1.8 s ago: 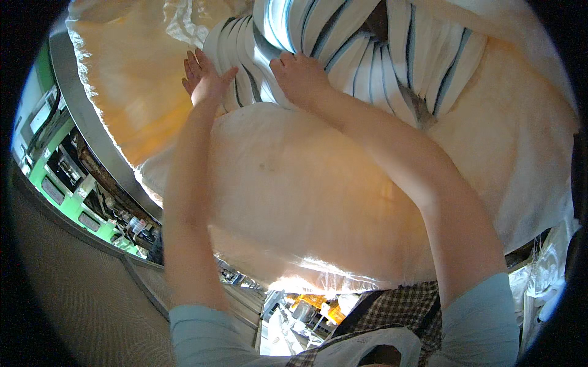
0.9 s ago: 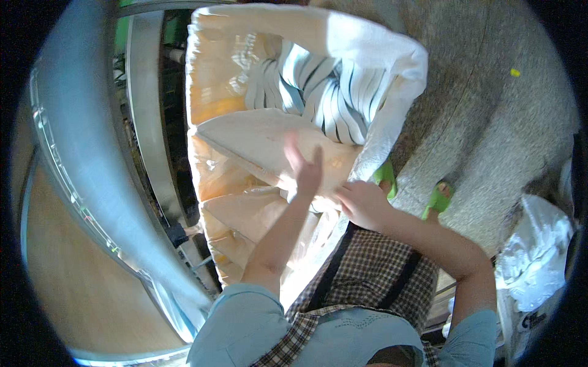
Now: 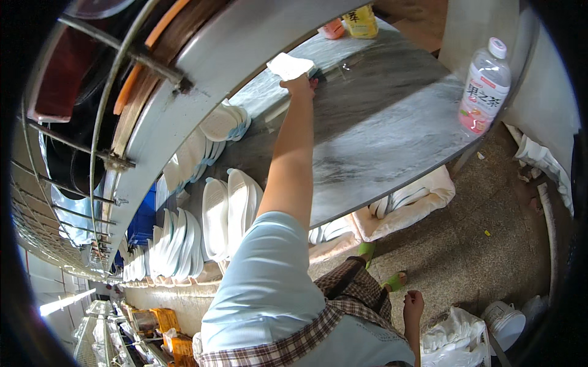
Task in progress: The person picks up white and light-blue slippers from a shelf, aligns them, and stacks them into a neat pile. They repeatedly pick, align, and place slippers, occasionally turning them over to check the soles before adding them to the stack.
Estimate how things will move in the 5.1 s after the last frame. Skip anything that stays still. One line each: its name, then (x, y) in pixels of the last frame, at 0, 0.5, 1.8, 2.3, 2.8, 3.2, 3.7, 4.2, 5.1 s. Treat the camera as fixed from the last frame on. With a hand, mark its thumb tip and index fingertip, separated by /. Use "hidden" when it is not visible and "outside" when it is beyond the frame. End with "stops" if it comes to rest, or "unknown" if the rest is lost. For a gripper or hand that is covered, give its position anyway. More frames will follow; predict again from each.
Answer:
white and light-blue shoe sole: (291, 67) (390, 216) (424, 319) (414, 332) (388, 332) (389, 321) (374, 281) (391, 290) (429, 254)
left hand: (303, 70)/(284, 77) (335, 194)/(352, 200) (393, 329)/(411, 304) (423, 283)/(435, 245) (407, 259)/(409, 250) (406, 265)/(408, 247) (394, 253)/(405, 250) (400, 238)/(424, 245) (374, 267)/(409, 253)
right hand: (407, 294)/(409, 293) (410, 267)/(447, 243) (468, 296)/(434, 270) (420, 318)/(403, 297) (419, 344)/(402, 326) (432, 332)/(410, 312) (423, 316)/(420, 300) (432, 317)/(430, 298) (445, 280)/(426, 271)

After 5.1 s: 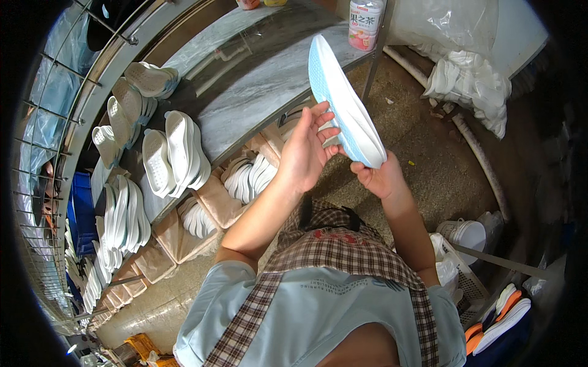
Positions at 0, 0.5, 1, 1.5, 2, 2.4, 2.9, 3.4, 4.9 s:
white and light-blue shoe sole: (344, 103) (362, 100) (337, 110) (305, 147) (295, 179) (292, 147) (295, 52) (291, 59) (291, 59)
stack of white and light-blue shoe soles: (152, 80) (152, 80) (152, 80) (152, 80) (152, 80) (152, 80) (152, 80) (152, 80) (203, 150)
left hand: (302, 108)/(328, 106) (282, 127)/(279, 118) (285, 110)/(282, 91) (259, 108)/(288, 105) (272, 132)/(290, 157) (241, 104)/(267, 102) (213, 199)/(214, 195) (134, 162)/(127, 157) (225, 178)/(234, 173)
right hand: (371, 140)/(351, 136) (365, 146)/(337, 145) (352, 148)/(318, 172) (340, 172)/(319, 160) (334, 164)/(328, 152) (338, 156)/(328, 147) (321, 61)/(322, 59) (331, 83)/(340, 79) (290, 175)/(280, 169)

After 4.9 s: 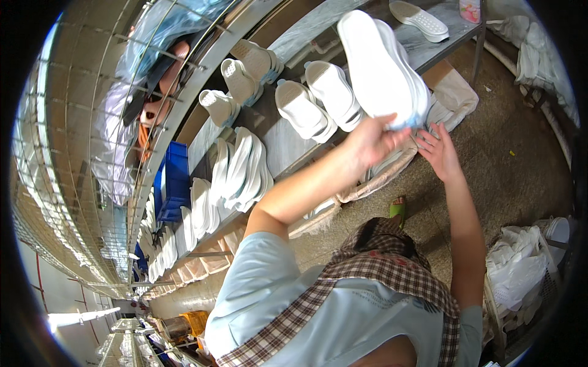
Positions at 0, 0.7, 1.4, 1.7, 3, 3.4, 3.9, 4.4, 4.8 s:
stack of white and light-blue shoe soles: (384, 72) (403, 195) (386, 205) (397, 213) (402, 215) (404, 216) (401, 218) (393, 222) (388, 225)
left hand: (392, 113)/(395, 114) (379, 233)/(376, 187) (373, 180)/(388, 186) (386, 186)/(401, 192) (383, 192)/(399, 202) (366, 203)/(394, 200) (365, 207)/(393, 203) (364, 210)/(392, 201) (367, 210)/(392, 198)
right hand: (444, 123)/(428, 124) (436, 197)/(407, 188) (422, 221)/(385, 215) (429, 233)/(393, 228) (440, 229)/(410, 219) (435, 238)/(451, 206) (442, 247)/(457, 211) (428, 265)/(453, 224) (397, 285)/(448, 227)

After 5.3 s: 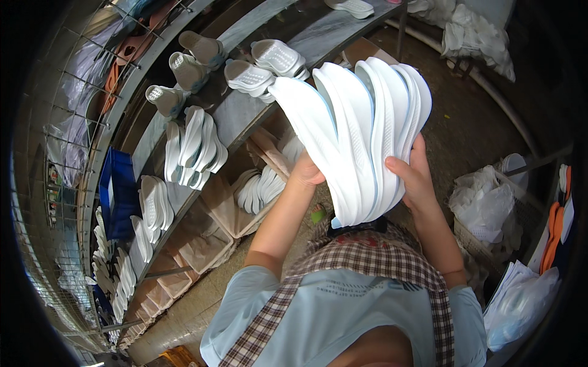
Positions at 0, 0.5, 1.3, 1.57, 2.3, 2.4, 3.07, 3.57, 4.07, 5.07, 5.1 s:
stack of white and light-blue shoe soles: (356, 138) (359, 130) (357, 128) (355, 127) (355, 129) (359, 127) (367, 119) (365, 119) (365, 125) (351, 138) (352, 138)
left hand: (328, 143)/(344, 124) (334, 151)/(335, 126) (330, 140)/(333, 120) (318, 132)/(324, 119) (309, 131)/(333, 121) (316, 127)/(341, 119) (327, 120)/(349, 118) unknown
right hand: (389, 158)/(401, 122) (390, 158)/(398, 118) (391, 155)/(401, 113) (391, 155)/(403, 110) (395, 145)/(404, 109) (397, 140)/(402, 109) (392, 137)/(394, 113) (391, 135)/(395, 111) (397, 131)/(396, 110) (412, 146)/(398, 112) (411, 146)/(397, 112)

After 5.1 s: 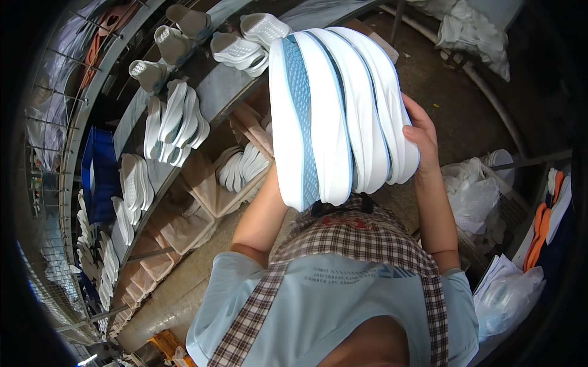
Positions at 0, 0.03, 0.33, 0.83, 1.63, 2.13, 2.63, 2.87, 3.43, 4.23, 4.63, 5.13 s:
stack of white and light-blue shoe soles: (342, 115) (342, 115) (342, 113) (341, 110) (329, 122) (333, 127) (329, 130) (328, 132) (326, 135) (338, 142) (340, 137) (347, 131)
left hand: (312, 108)/(336, 100) (312, 108)/(335, 100) (314, 104)/(337, 98) (316, 106)/(337, 101) (311, 109)/(332, 104) (288, 114)/(319, 102) (285, 114)/(318, 100) (294, 111)/(325, 100) (286, 121)/(320, 107) (298, 116)/(325, 117) (303, 112)/(318, 125) (301, 109)/(315, 123)
right hand: (406, 127)/(393, 92) (406, 127)/(392, 92) (407, 127)/(391, 93) (403, 131)/(390, 95) (372, 155)/(381, 112) (411, 128)/(384, 114) (412, 142)/(382, 129) (408, 146)/(380, 123) (394, 155)/(362, 143) (387, 156)/(366, 136) (400, 155)/(363, 143) unknown

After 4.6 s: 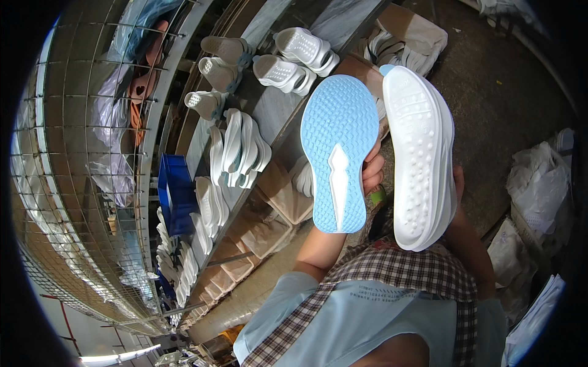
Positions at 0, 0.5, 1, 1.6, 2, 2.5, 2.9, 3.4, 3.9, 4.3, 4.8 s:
stack of white and light-blue shoe soles: (390, 156) (392, 155) (391, 154) (379, 153) (353, 172) (346, 173) (356, 174) (358, 168) (366, 165) (376, 171) (385, 169)
left hand: (344, 141)/(362, 150) (341, 139)/(359, 149) (335, 140)/(359, 134) (357, 121)/(390, 124) (352, 127)/(391, 121) (342, 134)/(384, 126) (341, 139)/(383, 128) (336, 144)/(379, 132) (338, 138)/(381, 126) (340, 144)/(384, 131) (337, 148)/(382, 135)

